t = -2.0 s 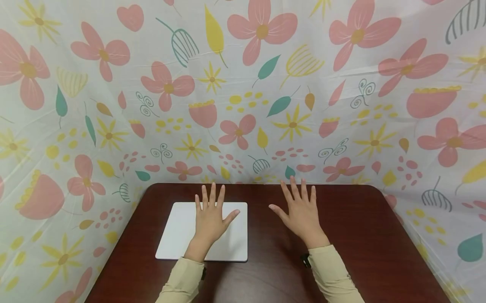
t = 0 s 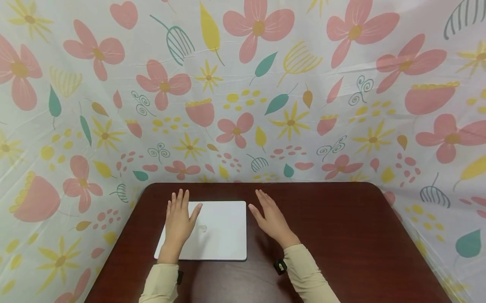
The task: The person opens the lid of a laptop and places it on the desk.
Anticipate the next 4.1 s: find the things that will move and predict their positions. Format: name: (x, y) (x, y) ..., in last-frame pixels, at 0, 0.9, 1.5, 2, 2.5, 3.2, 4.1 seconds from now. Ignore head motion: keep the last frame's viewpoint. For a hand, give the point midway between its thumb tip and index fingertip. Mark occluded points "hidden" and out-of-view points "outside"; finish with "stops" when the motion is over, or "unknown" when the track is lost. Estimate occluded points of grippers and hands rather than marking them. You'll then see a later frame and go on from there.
silver laptop: (203, 230) (203, 230) (203, 230) (203, 230) (203, 230) (205, 229) (216, 228)
left hand: (201, 198) (185, 209) (179, 219) (177, 226) (176, 227) (179, 230) (188, 227)
right hand: (261, 198) (254, 214) (252, 220) (252, 223) (252, 224) (254, 224) (266, 221)

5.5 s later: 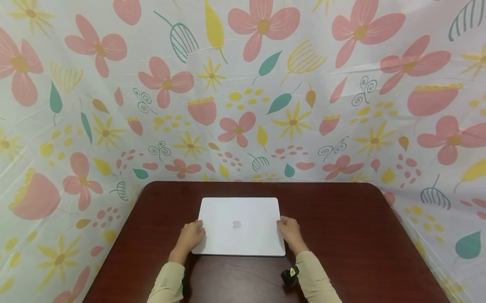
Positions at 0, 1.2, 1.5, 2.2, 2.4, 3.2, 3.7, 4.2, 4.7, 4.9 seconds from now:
silver laptop: (238, 226) (253, 226) stops
left hand: (211, 226) (223, 232) (228, 228) (227, 227) (227, 229) (228, 239) stops
right hand: (289, 219) (304, 221) (307, 221) (307, 220) (305, 220) (296, 245) (307, 249) (307, 248) (311, 248) (313, 247)

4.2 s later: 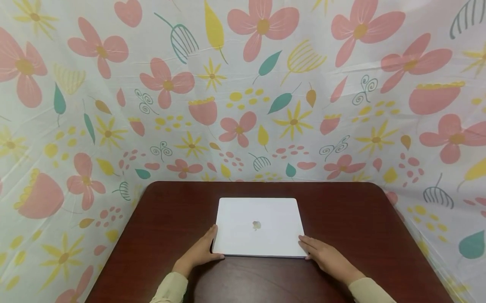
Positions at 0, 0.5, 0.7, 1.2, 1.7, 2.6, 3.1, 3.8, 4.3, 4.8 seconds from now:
silver laptop: (257, 226) (257, 227) (257, 226) (258, 227) (258, 226) (258, 226) (258, 225) (259, 222) (259, 217) (259, 214)
right hand: (308, 248) (312, 247) (314, 246) (316, 241) (317, 235) (317, 220) (314, 207) (312, 189) (311, 176) (309, 167)

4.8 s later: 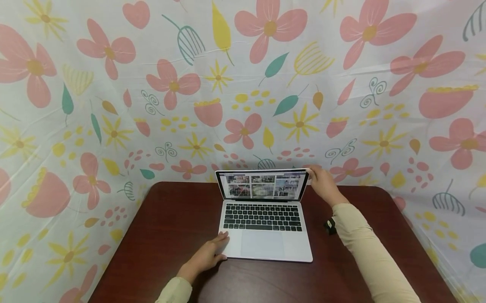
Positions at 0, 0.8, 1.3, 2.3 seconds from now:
right hand: (315, 170) (313, 161) stops

